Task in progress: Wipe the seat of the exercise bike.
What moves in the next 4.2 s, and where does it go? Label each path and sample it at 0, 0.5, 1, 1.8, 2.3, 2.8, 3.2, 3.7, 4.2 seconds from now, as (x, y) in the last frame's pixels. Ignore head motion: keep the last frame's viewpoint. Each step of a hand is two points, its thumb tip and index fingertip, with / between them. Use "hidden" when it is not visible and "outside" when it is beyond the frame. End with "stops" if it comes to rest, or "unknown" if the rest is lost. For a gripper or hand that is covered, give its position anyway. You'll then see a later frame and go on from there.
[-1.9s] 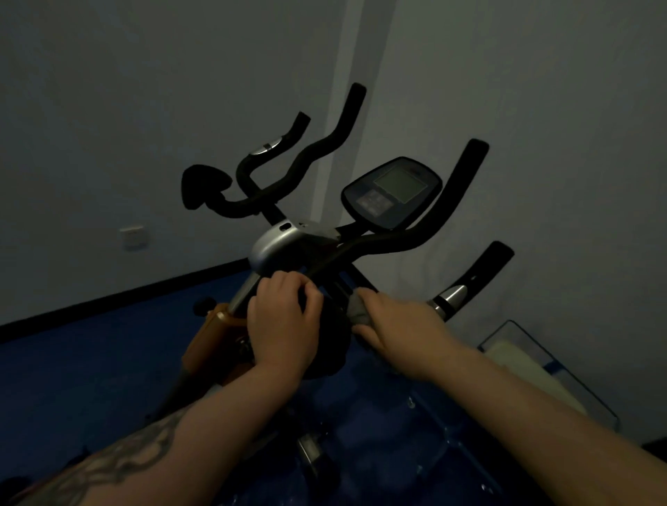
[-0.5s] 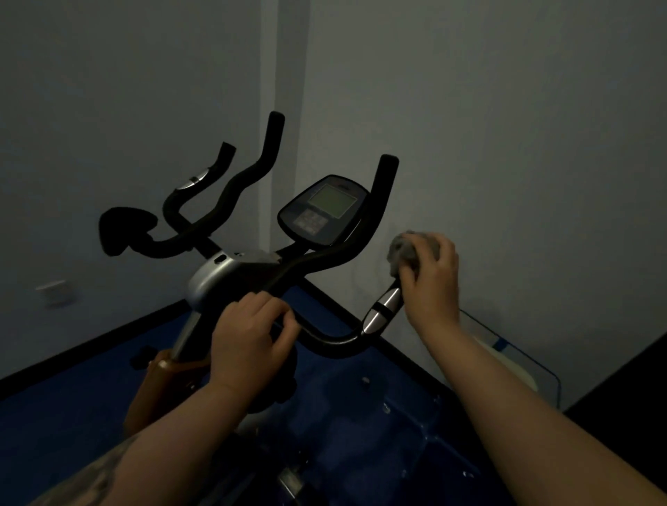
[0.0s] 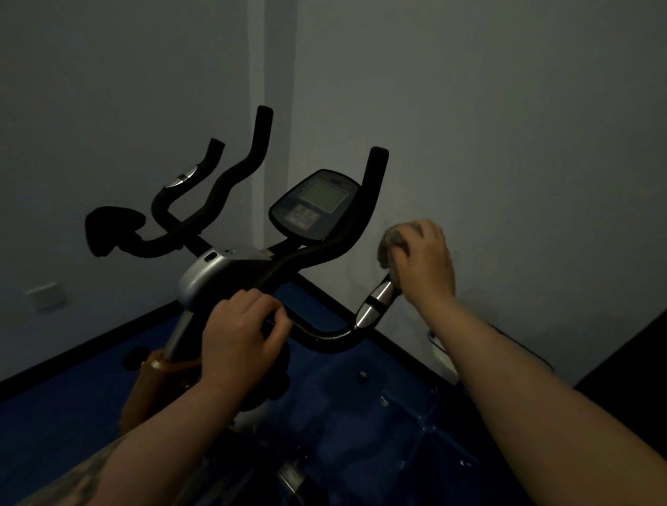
grey cleaning cloth: (396, 244) (355, 309) (352, 312) (283, 247) (233, 279) (239, 284) (210, 251) (225, 268) (266, 264)
left hand: (279, 309)/(277, 319) (268, 302)/(266, 312) (228, 296)/(233, 305) (171, 295)/(180, 289) (192, 268)/(200, 255) (194, 268)/(199, 253) (193, 269)/(197, 253) (188, 269)/(194, 252) (240, 284)/(224, 248)
right hand: (397, 246)/(392, 242) (340, 316)/(331, 311) (295, 330)/(299, 319) (278, 212)/(270, 204) (226, 285)/(240, 276) (234, 270)/(254, 271) (201, 248)/(219, 232) (212, 249)/(229, 247) (266, 259)/(264, 254)

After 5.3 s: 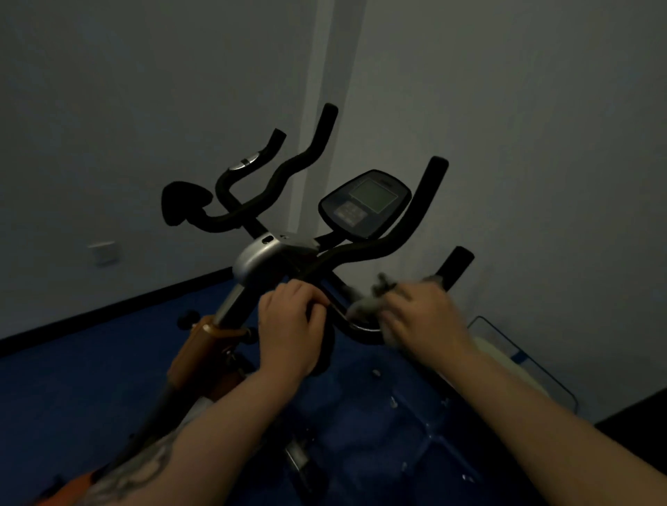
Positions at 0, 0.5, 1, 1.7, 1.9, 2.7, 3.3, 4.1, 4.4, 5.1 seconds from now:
grey cleaning cloth: (379, 305) (413, 282) (389, 301) (449, 238) (467, 238) (462, 258) (345, 349) (334, 303) (352, 273) (395, 247)
left hand: (316, 306)/(324, 307) (331, 302)/(333, 301) (340, 306)/(340, 311) (336, 305)/(334, 315) (335, 305)/(333, 316) (335, 304)/(333, 316) (298, 291)/(304, 293) (289, 290)/(293, 293) (270, 288)/(276, 285) (278, 289)/(293, 276)
right hand: (387, 306)/(390, 300) (421, 288)/(420, 281) (399, 297)/(403, 299) (458, 243)/(461, 241) (485, 242)/(476, 249) (437, 264)/(478, 256) (336, 304)/(335, 295) (329, 331)/(313, 284) (344, 251)/(335, 228) (398, 236)/(390, 217)

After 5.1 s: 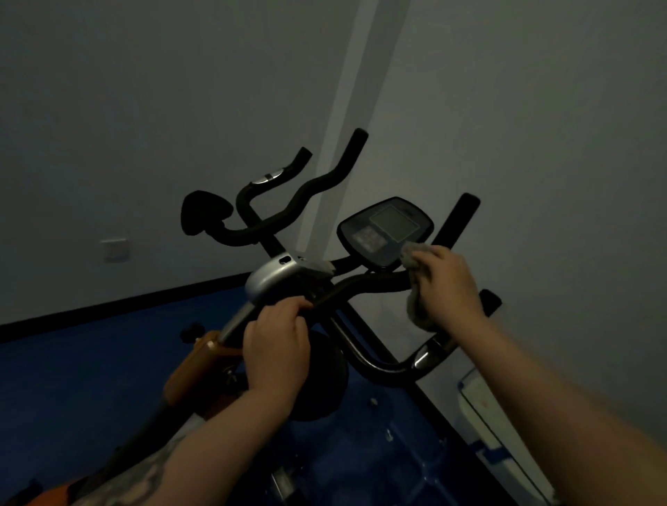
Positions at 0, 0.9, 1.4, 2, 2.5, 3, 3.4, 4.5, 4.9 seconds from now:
grey cleaning cloth: (417, 282) outside outside outside hidden hidden hidden hidden hidden
left hand: (292, 315)/(309, 303) (367, 450)/(364, 461) outside unknown
right hand: (421, 271)/(414, 250) (430, 462)/(438, 479) outside outside unknown

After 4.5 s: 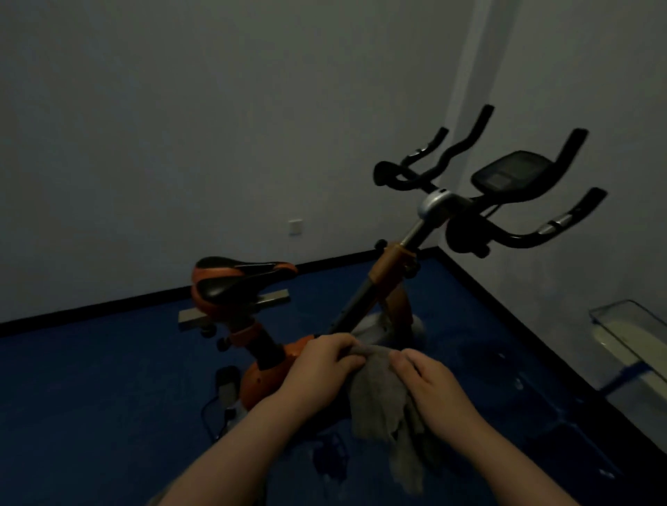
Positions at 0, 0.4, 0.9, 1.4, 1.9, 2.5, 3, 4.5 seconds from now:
grey cleaning cloth: (388, 409) (267, 375) (264, 336) (201, 278) (199, 287) (228, 282) (256, 289) (253, 274)
left hand: (363, 356)/(369, 356) (183, 369)/(192, 361) (189, 331)/(195, 325) (181, 296)/(191, 283) (190, 279)/(201, 272) (199, 276)/(217, 270) (208, 274)/(219, 264) (215, 270)/(219, 277)
right hand: (388, 353)/(395, 384) (276, 353)/(273, 361) (268, 317)/(272, 315) (193, 274)/(198, 265) (188, 290)/(215, 276) (219, 280)/(248, 282) (260, 278)/(271, 294) (246, 256)/(250, 259)

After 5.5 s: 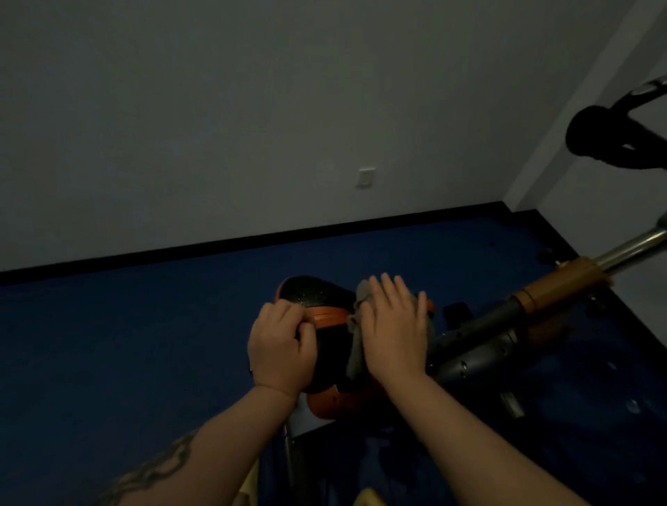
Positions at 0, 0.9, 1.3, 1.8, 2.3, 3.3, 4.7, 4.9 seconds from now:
grey cleaning cloth: (367, 323) (370, 321) (379, 338) (430, 301) (376, 308) (319, 281) (366, 307) (379, 300)
left hand: (300, 319)/(307, 329) (304, 318)/(312, 327) (304, 320)/(313, 326) (302, 319)/(314, 324) (276, 319)/(274, 309) (268, 326)/(285, 326) (294, 265)/(304, 258) (341, 266)/(349, 270)
right hand: (367, 300)/(374, 273) (360, 329)/(358, 297) (371, 330)/(373, 314) (447, 284)/(445, 286) (350, 290)/(344, 303) (258, 315)/(263, 321) (353, 272)/(357, 298) (344, 293)/(345, 298)

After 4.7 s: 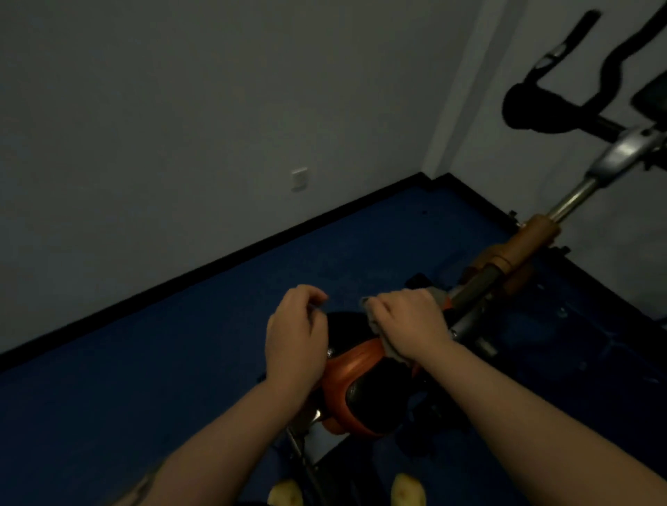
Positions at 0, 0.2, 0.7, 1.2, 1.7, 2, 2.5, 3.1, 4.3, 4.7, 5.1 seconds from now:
grey cleaning cloth: (398, 326) (413, 315) (418, 321) (359, 337) (365, 319) (406, 311) (439, 294) (397, 341) (408, 339) (411, 339) (400, 360)
left hand: (316, 309)/(327, 298) (365, 294)/(372, 294) (344, 281)/(354, 294) (295, 291)/(307, 292) (316, 286)/(327, 287) (356, 299)/(358, 316) (356, 301)/(356, 323) (330, 298)/(349, 299) (342, 308)/(356, 308) stops
right hand: (374, 294)/(383, 318) (378, 321)/(373, 323) (379, 293)/(383, 317) (315, 308)/(314, 313) (346, 324)/(337, 322) (376, 311)/(370, 316) (431, 286)/(461, 282) (367, 343)/(403, 326) (411, 321)/(443, 331) (397, 323)/(443, 328) (371, 359)/(421, 352)

